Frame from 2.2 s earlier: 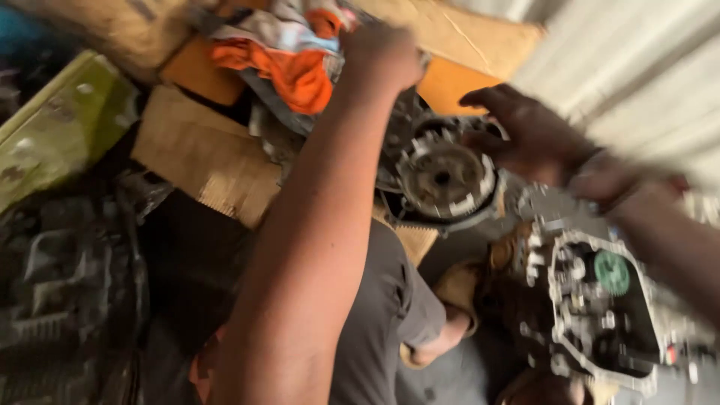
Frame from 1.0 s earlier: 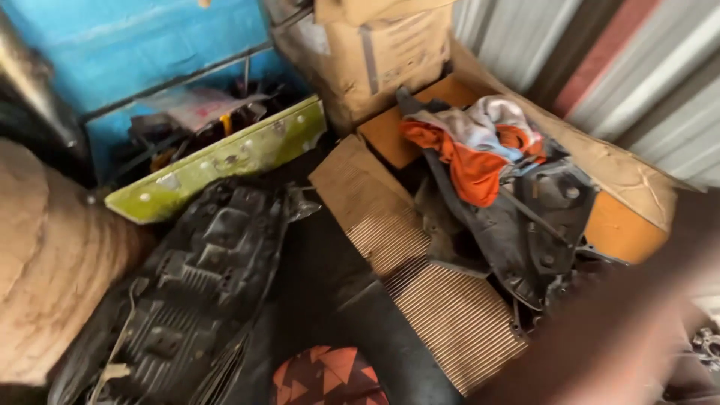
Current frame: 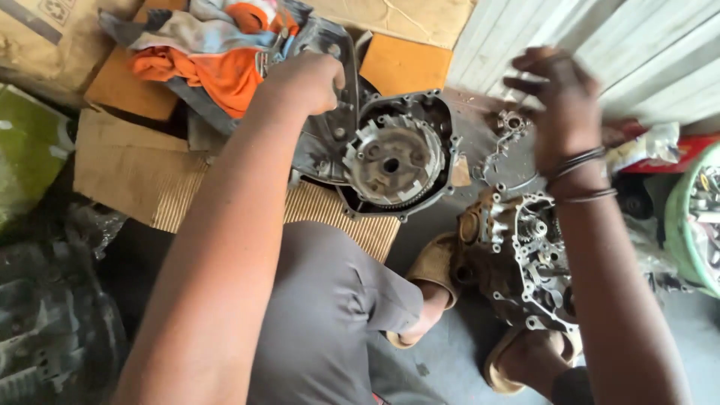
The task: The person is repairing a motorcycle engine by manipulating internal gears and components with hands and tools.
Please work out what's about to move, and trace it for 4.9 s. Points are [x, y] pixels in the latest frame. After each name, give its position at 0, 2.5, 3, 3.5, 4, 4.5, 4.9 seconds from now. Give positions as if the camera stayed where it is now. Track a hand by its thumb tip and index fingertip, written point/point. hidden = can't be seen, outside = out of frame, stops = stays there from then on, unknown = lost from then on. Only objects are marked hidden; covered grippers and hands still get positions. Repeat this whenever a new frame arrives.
left hand: [326, 104]/[338, 84] [582, 217]/[608, 205] [520, 213]/[525, 203] [510, 220]/[514, 210] [502, 221]/[505, 212] [502, 221]/[502, 218] [507, 229]/[506, 231]
right hand: [546, 56]/[526, 55] [601, 239]/[605, 228] [505, 270]/[502, 262] [505, 277]/[502, 260] stops

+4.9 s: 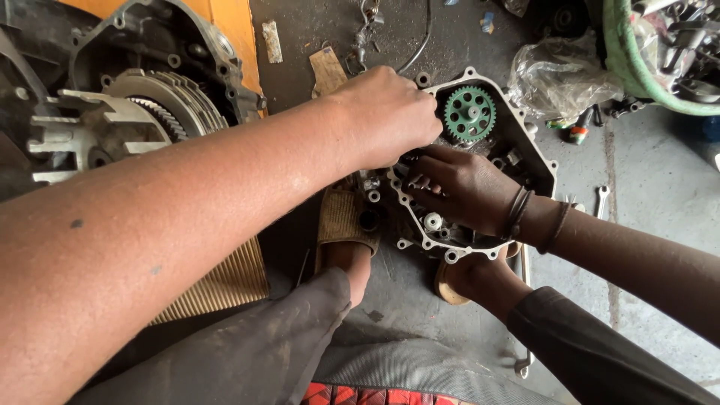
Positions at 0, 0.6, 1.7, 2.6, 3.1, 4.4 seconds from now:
left hand: [396, 132]/[397, 135] [396, 139]/[400, 136] [389, 140]/[398, 135] [390, 143]/[401, 138] [388, 138]/[404, 133] [396, 176]/[396, 161]
right hand: [416, 196]/[412, 175] [417, 198]/[408, 176] [425, 199]/[414, 180] [428, 199]/[417, 183] stops

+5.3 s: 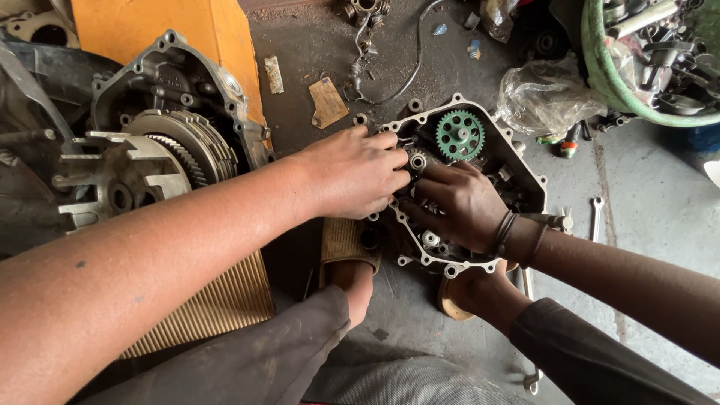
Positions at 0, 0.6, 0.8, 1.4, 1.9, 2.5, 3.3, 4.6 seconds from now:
small silver combination wrench: [596, 220] [596, 220] [596, 220] [596, 220] [577, 213] [703, 150] hidden hidden
left hand: [387, 202]/[384, 185] [384, 199]/[383, 186] [390, 204]/[397, 186] [378, 202]/[388, 179] [394, 201]/[405, 182] [428, 175]/[431, 165] [418, 173]/[402, 162] [422, 189]/[413, 175]
right hand: [414, 216]/[417, 200] [416, 219]/[414, 198] [447, 226]/[435, 203] [631, 222]/[627, 214] [568, 229]/[572, 235] [652, 179]/[647, 155] [443, 136]/[438, 121] [431, 165]/[429, 142]

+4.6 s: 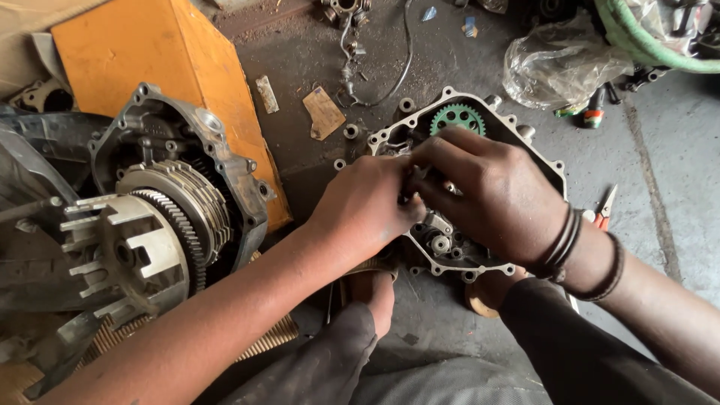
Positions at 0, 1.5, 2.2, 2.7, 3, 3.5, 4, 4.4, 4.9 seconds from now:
small silver combination wrench: hidden [446, 211] [443, 200] [407, 172] [406, 179] [406, 180] [402, 181] [411, 186] [419, 198]
left hand: [419, 201]/[409, 187] [405, 205]/[403, 199] [407, 208]/[405, 206] [409, 204]/[397, 199] [408, 202]/[394, 198] [407, 191]/[390, 192] [406, 198]/[392, 198] [411, 198]/[399, 192] [417, 210]/[406, 204]
right hand: [420, 181]/[415, 157] [475, 207]/[490, 220] [482, 187]/[504, 186] [398, 134]/[415, 128] [392, 151]/[406, 135] [390, 153]/[387, 130] [391, 154]/[382, 135] [410, 163]/[410, 150] [450, 202]/[434, 190]

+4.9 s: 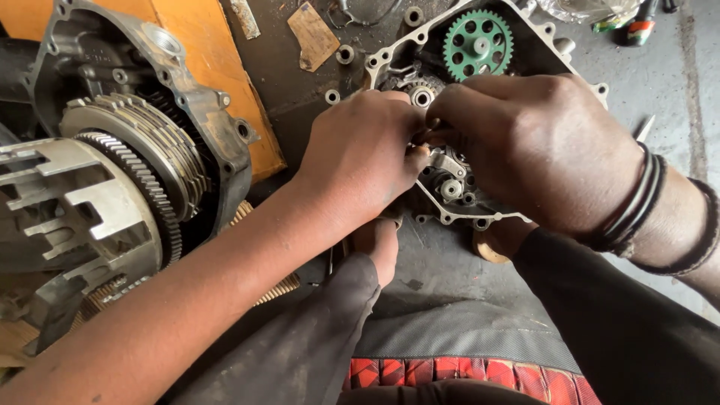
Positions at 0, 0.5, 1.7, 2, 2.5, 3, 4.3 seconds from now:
small silver combination wrench: [437, 130] [445, 145] [443, 161] [451, 144] [468, 112] [444, 120] [457, 153]
left hand: [428, 149]/[414, 143] [422, 147]/[408, 149] [422, 170]/[418, 150] [436, 166]/[423, 149] [423, 135]/[436, 105] [422, 136]/[431, 96] [425, 137]/[427, 118]
right hand: [472, 136]/[453, 121] [480, 148]/[469, 137] [459, 162]/[455, 184] [447, 157]/[446, 158] [493, 102]/[485, 92] [463, 99]/[449, 95] [487, 156]/[497, 131]

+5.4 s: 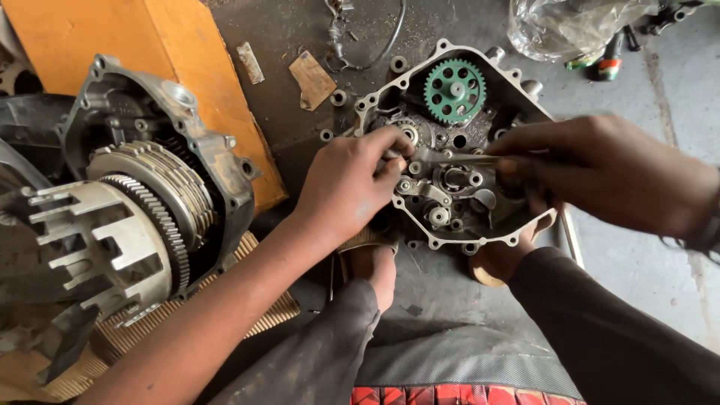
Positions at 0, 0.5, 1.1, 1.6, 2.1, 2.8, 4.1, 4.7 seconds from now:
small silver combination wrench: [459, 159] [443, 135] [436, 164] [449, 201] [437, 147] [433, 148] [432, 204] [452, 161]
left hand: [402, 162]/[406, 149] [395, 162]/[398, 148] [395, 164]/[397, 150] [396, 162]/[397, 150] [396, 164]/[397, 151] [392, 164]/[395, 153] [399, 172]/[402, 167] [394, 150]/[396, 144]
right hand: [503, 177]/[481, 160] [466, 102]/[459, 98] [453, 136]/[464, 136] [485, 248]/[490, 232] [491, 109]/[473, 110] [471, 110]/[459, 104] [476, 237]/[467, 216] [511, 169]/[488, 142]

